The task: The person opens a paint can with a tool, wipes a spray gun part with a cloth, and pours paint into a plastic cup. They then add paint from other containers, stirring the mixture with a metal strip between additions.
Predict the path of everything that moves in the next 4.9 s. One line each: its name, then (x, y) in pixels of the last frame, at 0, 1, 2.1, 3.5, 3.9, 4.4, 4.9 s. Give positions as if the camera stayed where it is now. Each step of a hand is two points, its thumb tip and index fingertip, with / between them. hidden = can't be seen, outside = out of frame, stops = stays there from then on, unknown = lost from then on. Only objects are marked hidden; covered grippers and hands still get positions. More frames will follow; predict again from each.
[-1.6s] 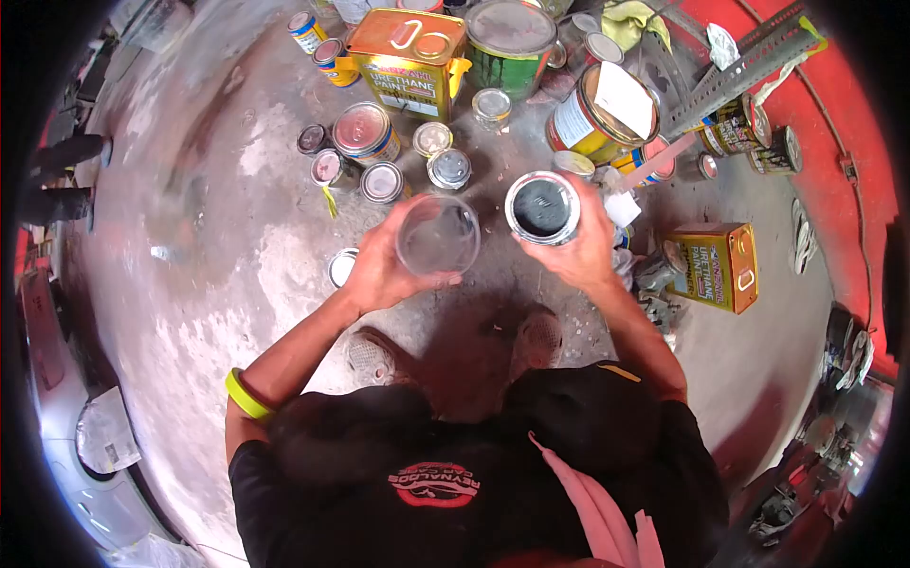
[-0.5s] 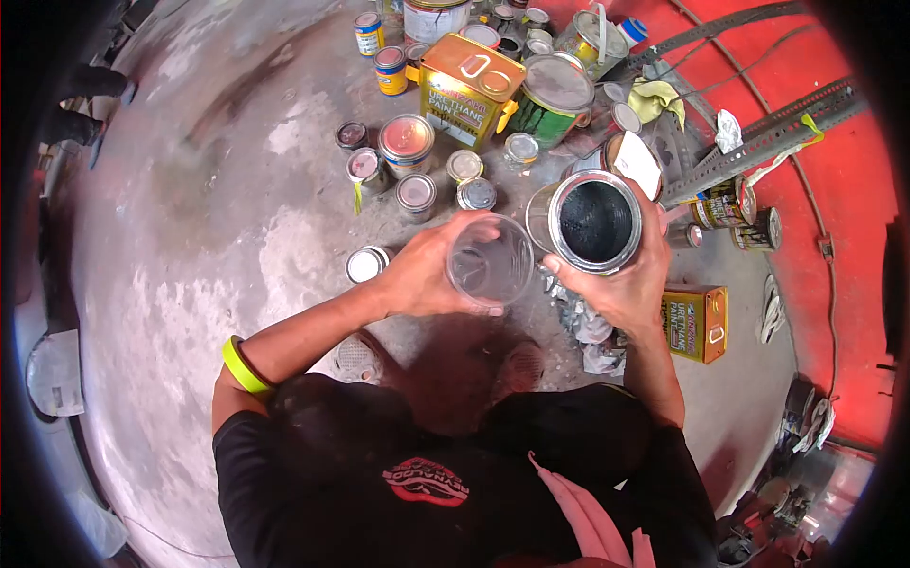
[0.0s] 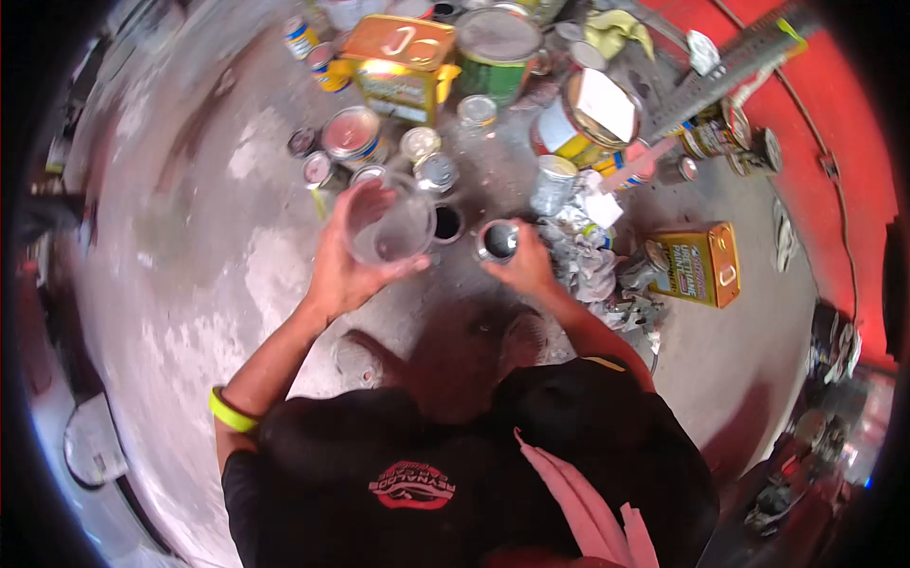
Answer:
clear plastic cup: (388, 222) (388, 208) (393, 211) (339, 190) (339, 190) (347, 193) (338, 192)
long metal stirring strip: (640, 163) (705, 213) (536, 248) (529, 248) (526, 254) (533, 257) (520, 261)
left hand: (423, 259)/(375, 175) (429, 245)/(380, 167) (429, 251)/(380, 169) (385, 201)/(323, 160) (384, 202)/(325, 159) (393, 214)/(333, 163) (387, 206)/(333, 165)
right hand: (487, 261)/(514, 215) (706, 208)/(708, 195) (514, 245)/(509, 241) (511, 249)/(510, 249) (511, 250)/(508, 250) (512, 254)/(507, 252) (506, 258)/(504, 253)

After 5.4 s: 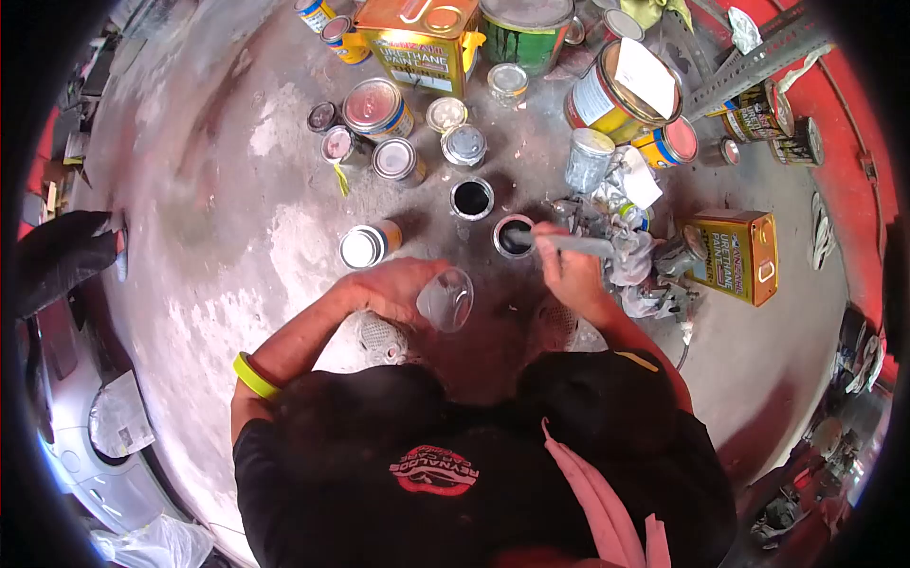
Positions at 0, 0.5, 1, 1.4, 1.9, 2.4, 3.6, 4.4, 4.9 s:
clear plastic cup: (444, 300) (453, 287) (454, 281) (455, 279) (453, 280) (455, 279) (444, 263) (447, 267) (456, 269)
long metal stirring strip: (563, 243) (544, 243) (563, 247) (561, 247) (557, 248) (559, 248) (521, 301) stops
yellow can lid with gray underside: (464, 142) (464, 142) (464, 142) (464, 142) (464, 142) (464, 142) (464, 142) (461, 135) (578, 129)
left hand: (430, 328)/(456, 276) (440, 321)/(464, 259) (444, 317)/(463, 251) (446, 316)/(463, 247) (446, 315)/(463, 245) (449, 312)/(464, 245) (441, 302)/(450, 231) (445, 306)/(451, 234) (453, 310)/(461, 236)
right hand: (540, 236)/(535, 233) (536, 240)/(535, 236) (538, 239)/(535, 234) (538, 240)/(533, 235) (536, 242)/(531, 237) (535, 243)/(533, 244) (535, 214)/(514, 176) (477, 147)/(470, 97) (639, 118)/(544, 85)

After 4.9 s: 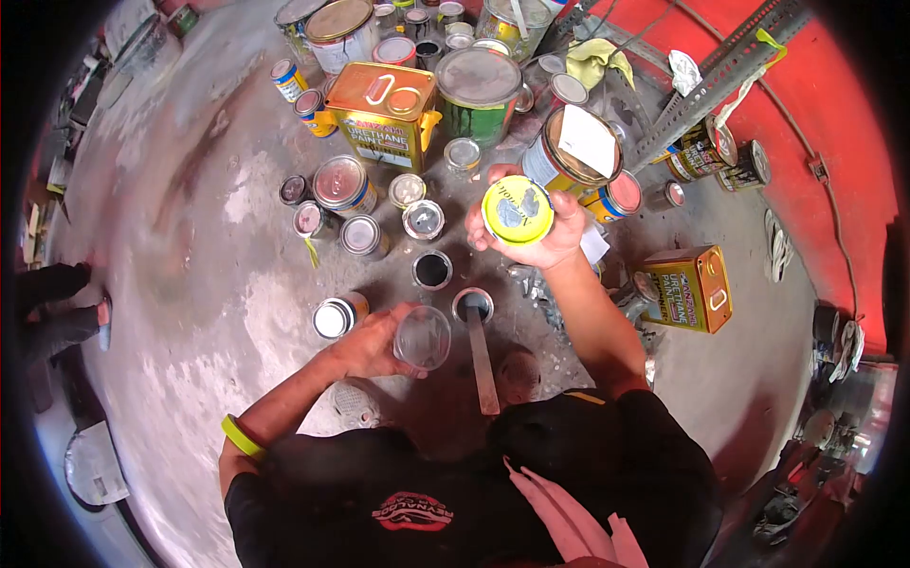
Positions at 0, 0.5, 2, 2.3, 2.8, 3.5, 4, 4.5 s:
clear plastic cup: (421, 337) (421, 339) (394, 317) (401, 302) (395, 300) (390, 308) (412, 272) (387, 241)
small can of dark gray paint: (472, 307) (472, 307) (472, 307) (472, 307) (472, 307) (471, 300) (526, 225) (414, 196)
long metal stirring strip: (482, 361) (482, 361) (482, 361) (477, 360) (519, 279) (524, 269) (637, 136) (503, 149)
yellow can lid with gray underside: (518, 210) (548, 233) (420, 219) (420, 219) (420, 219) (420, 219) (420, 219) hidden
left hand: (421, 373)/(424, 306) (422, 375)/(423, 304) (403, 351)/(389, 282) (417, 333)/(393, 259) (416, 335)/(388, 265) (413, 338)/(383, 271) (431, 320)/(394, 226) (420, 286)/(374, 196)
right hand: (570, 192)/(488, 172) (596, 263)/(537, 189) (504, 329)/(484, 296) (479, 350)/(462, 333) (495, 294)/(503, 284) (455, 320)/(482, 271) (510, 250)/(531, 165) (468, 215)/(369, 163)

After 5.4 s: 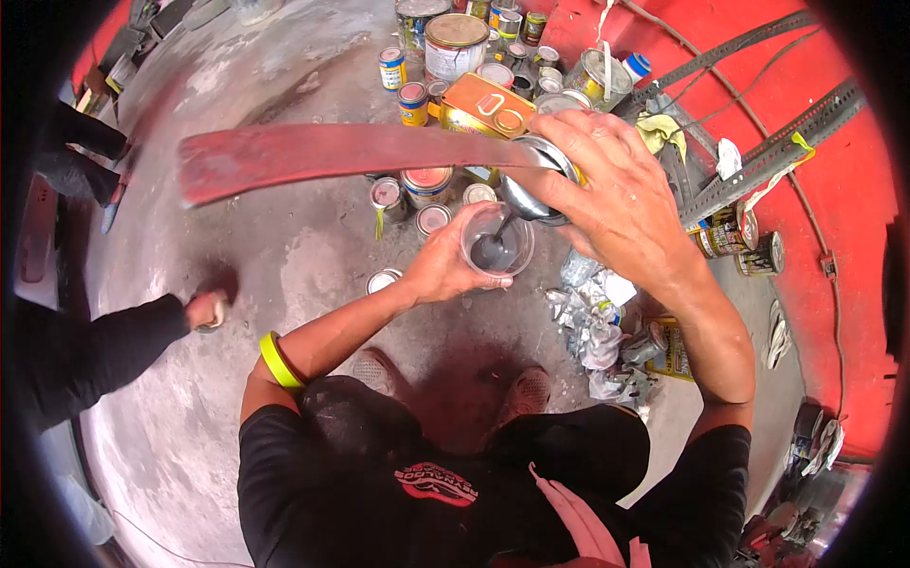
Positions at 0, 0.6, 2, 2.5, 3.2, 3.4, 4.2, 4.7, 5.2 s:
clear plastic cup: (496, 243) (495, 238) (494, 236) (493, 232) (493, 234) (492, 233) (479, 229) (476, 259) (478, 314)
small can of dark gray paint: (540, 179) (550, 168) (546, 194) (528, 198) (529, 190) (536, 181) (521, 231) (584, 218) (531, 238)
long metal stirring strip: (363, 151) (296, 173) (515, 70) (390, 114) (374, 139) (490, 118) (501, 114) (645, 177) (578, 218)
left hand: (509, 282)/(494, 201) (508, 277)/(493, 200) (507, 275)/(491, 197) (510, 273)/(489, 190) (511, 274)/(491, 191) (509, 272)/(492, 191) (474, 264)/(475, 187) (487, 293)/(479, 220) (483, 343)/(482, 282)
right hand: (556, 196)/(538, 178) (574, 189)/(543, 164) (564, 229)/(529, 144) (552, 217)/(502, 168) (547, 202)/(519, 178) (555, 200)/(518, 148) (529, 266)/(515, 184) (560, 240)/(591, 180) (518, 256)/(544, 219)

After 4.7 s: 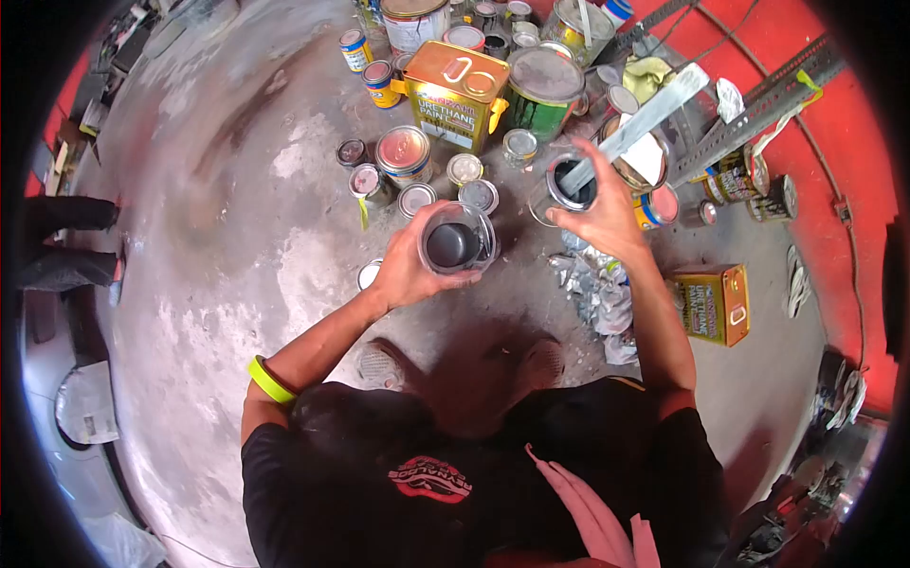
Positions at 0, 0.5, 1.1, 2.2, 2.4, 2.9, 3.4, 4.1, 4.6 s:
clear plastic cup: (456, 241) (471, 297) (471, 246) (479, 242) (472, 294) (431, 309) (401, 278) (412, 279) (424, 279)
small can of dark gray paint: (572, 182) (524, 205) stops
long metal stirring strip: (636, 128) (570, 178) (573, 186) (591, 192) (503, 241) (453, 259) (348, 215) (363, 221) (383, 217)
yellow can lid with gray underside: (478, 196) (478, 196) (478, 196) (478, 196) (478, 196) (478, 196) (470, 198) (529, 196) (520, 203)
left hand: (474, 277)/(454, 199) (480, 328)/(472, 262) (490, 279)/(470, 210) (490, 274)/(474, 208) (474, 318)/(469, 259) (445, 327)/(427, 277) (425, 301)/(396, 248) (438, 301)/(411, 250) (448, 302)/(424, 251)
right hand: (549, 209)/(575, 137) (512, 226)/(535, 183) (557, 199)/(567, 200) (574, 196)/(569, 204) (484, 261)/(483, 251) (503, 235)/(504, 208) (483, 200)/(456, 191) (526, 207)/(534, 189) (520, 219)/(525, 200)

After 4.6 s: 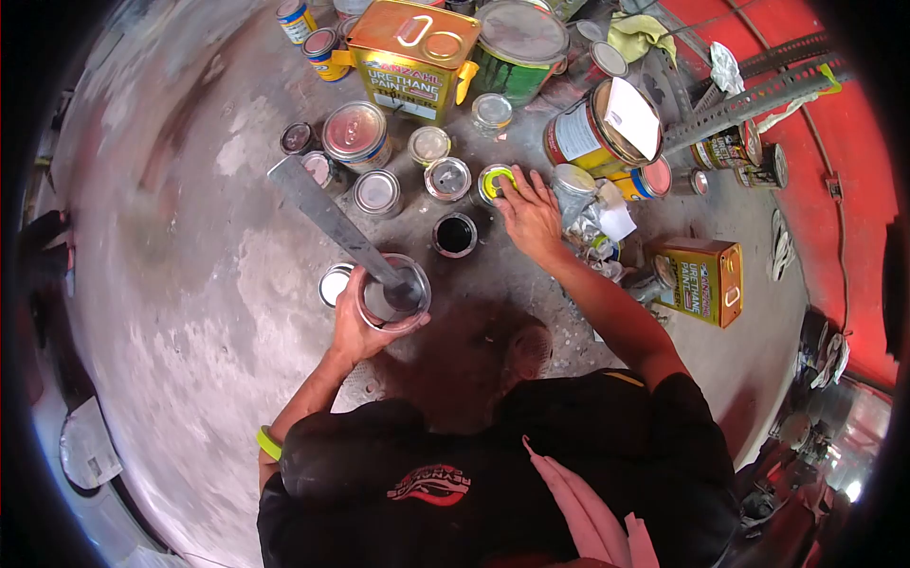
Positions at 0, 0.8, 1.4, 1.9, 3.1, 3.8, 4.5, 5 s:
clear plastic cup: (394, 293) (373, 302) (388, 299) (452, 259) (457, 255) (470, 253) (473, 253) (467, 257)
long metal stirring strip: (337, 224) (310, 246) (335, 232) (442, 204) (488, 192) (497, 187) (510, 195) (509, 180)
open silver can of black paint: (455, 234) (455, 234) (513, 128) (475, 136) stops
small silver can lid: (336, 287) (336, 287) (336, 287) (336, 287) (339, 289) (315, 190) (355, 127) (355, 127)
left hand: (424, 316)/(389, 258) (413, 319)/(370, 269) (418, 320)/(378, 263) (468, 276)/(434, 224) (369, 320)/(369, 277) (333, 209)/(308, 164) (326, 151)/(301, 129) (374, 285)/(332, 257)
right hand: (498, 200)/(502, 177) (465, 241)/(475, 194) (500, 151)/(531, 89) (464, 142)/(490, 103) (458, 275)/(453, 219) (465, 278)/(468, 218) (466, 278)/(473, 218) (461, 278)/(469, 211)

